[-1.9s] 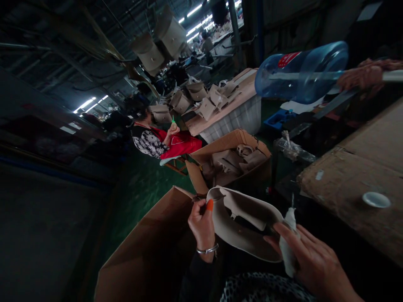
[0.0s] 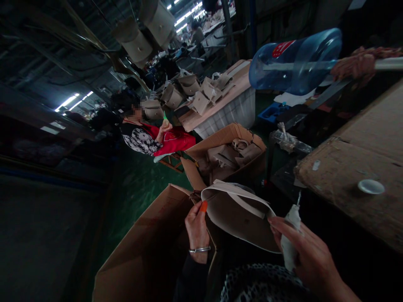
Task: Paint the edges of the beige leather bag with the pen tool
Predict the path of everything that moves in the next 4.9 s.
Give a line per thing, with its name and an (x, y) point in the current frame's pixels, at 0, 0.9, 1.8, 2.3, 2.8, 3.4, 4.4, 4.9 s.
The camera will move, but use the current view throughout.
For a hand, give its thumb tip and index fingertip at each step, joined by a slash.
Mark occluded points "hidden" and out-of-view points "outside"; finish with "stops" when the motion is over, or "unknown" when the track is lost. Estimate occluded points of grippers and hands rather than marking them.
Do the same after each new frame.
beige leather bag: (239, 216) (243, 216) (256, 257) (251, 251) (256, 250) (287, 244) (306, 245) (303, 254)
white pen tool: (291, 234) (291, 234) (266, 199) (277, 192) (279, 193) outside outside outside
left hand: (206, 203)/(205, 201) (207, 194)/(200, 184) (229, 237)/(220, 245) (259, 204)/(264, 195) (260, 201)/(261, 198) (290, 200)/(283, 202) (325, 208)/(315, 206) (318, 218)/(317, 214)
right hand: (282, 238)/(273, 223) (287, 238)/(273, 224) (254, 206)/(252, 196) (263, 196)/(267, 183) (263, 196)/(268, 182) outside outside (377, 204)/(357, 206)

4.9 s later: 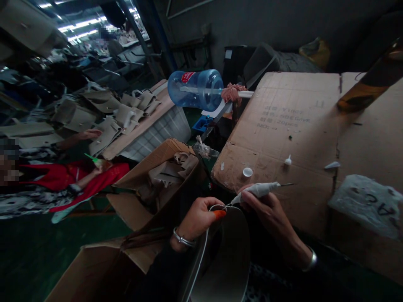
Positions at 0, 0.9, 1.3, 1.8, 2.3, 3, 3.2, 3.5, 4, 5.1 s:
beige leather bag: (222, 256) (222, 261) (222, 261) (218, 253) (211, 249) (210, 255) (209, 256) (210, 257) (210, 261) (188, 265)
white pen tool: (258, 190) (249, 187) (246, 186) (282, 193) (277, 193) (253, 189) (251, 189) (246, 189) (227, 177) (211, 211)
left hand: (227, 215)/(227, 211) (226, 219)/(227, 220) (225, 220)/(225, 222) (218, 206)/(217, 206) (217, 199)/(213, 198) (217, 203)/(214, 201) (217, 204)/(214, 202) (216, 205)/(214, 204) (214, 209)/(211, 205) (177, 214)/(175, 214)
right hand: (243, 192)/(240, 196) (234, 192)/(238, 204) (234, 189)/(238, 202) (261, 187)/(260, 182) (260, 189)/(256, 181) (238, 190)/(235, 193) (236, 191)/(233, 194) (232, 192)/(230, 195) (214, 183)/(220, 192) (205, 209)/(195, 202)

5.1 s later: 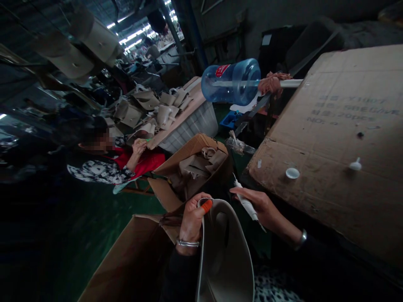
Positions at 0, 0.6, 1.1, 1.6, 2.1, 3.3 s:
beige leather bag: (225, 252) (227, 243) (225, 241) (225, 244) (224, 247) (220, 249)
left hand: (214, 202)/(210, 202) (214, 198)/(213, 197) (214, 197)/(213, 195) (213, 198)/(211, 198) (211, 200)/(209, 199) (209, 201)/(206, 193)

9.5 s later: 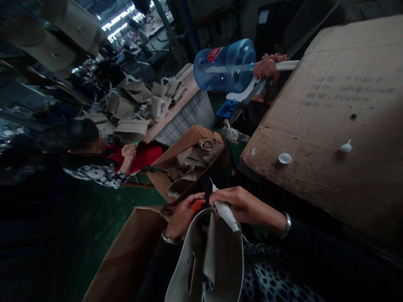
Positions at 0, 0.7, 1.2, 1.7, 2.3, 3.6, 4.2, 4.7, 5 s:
beige leather bag: (209, 258) (215, 255) (218, 251) (224, 246) (239, 226) (246, 232) (247, 235) (249, 238) (245, 236)
white pen tool: (225, 212) (222, 200) (235, 195) (246, 192) (351, 187) (305, 175) (296, 174) (290, 176) (330, 173)
left hand: (200, 202)/(206, 197) (217, 206)/(215, 202) (218, 203)/(218, 202) (230, 201)/(232, 198) (245, 190)/(246, 192) (256, 193)/(258, 193) (257, 195)/(259, 199) (259, 204)/(259, 207) (253, 196)/(251, 199)
right hand: (215, 214)/(211, 210) (221, 202)/(211, 197) (218, 200)/(223, 185) (229, 197)/(234, 182) (307, 173)/(308, 168) (288, 174)/(282, 178) (277, 177)/(276, 184) (274, 181)/(274, 191) (303, 171)/(297, 172)

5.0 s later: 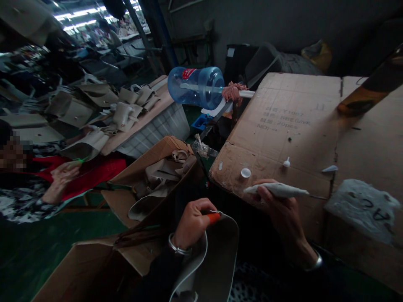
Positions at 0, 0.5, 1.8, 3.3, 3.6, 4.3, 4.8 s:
beige leather bag: (210, 263) (203, 257) (202, 268) (166, 280) (165, 273) (161, 270) (148, 243)
white pen tool: (277, 190) (273, 197) (246, 198) (213, 219) (214, 218) (212, 215) (216, 215)
left hand: (219, 215)/(217, 219) (211, 208)/(210, 207) (213, 218)/(214, 218) (158, 225)/(157, 225) (156, 220)/(155, 221) (154, 215)/(152, 216) (91, 224)/(86, 223)
right hand: (258, 189)/(255, 190) (258, 191)/(254, 184) (231, 202)/(228, 206) (210, 215)/(197, 210) (210, 214)/(200, 207) (207, 210)/(199, 207) (207, 213)/(203, 202)

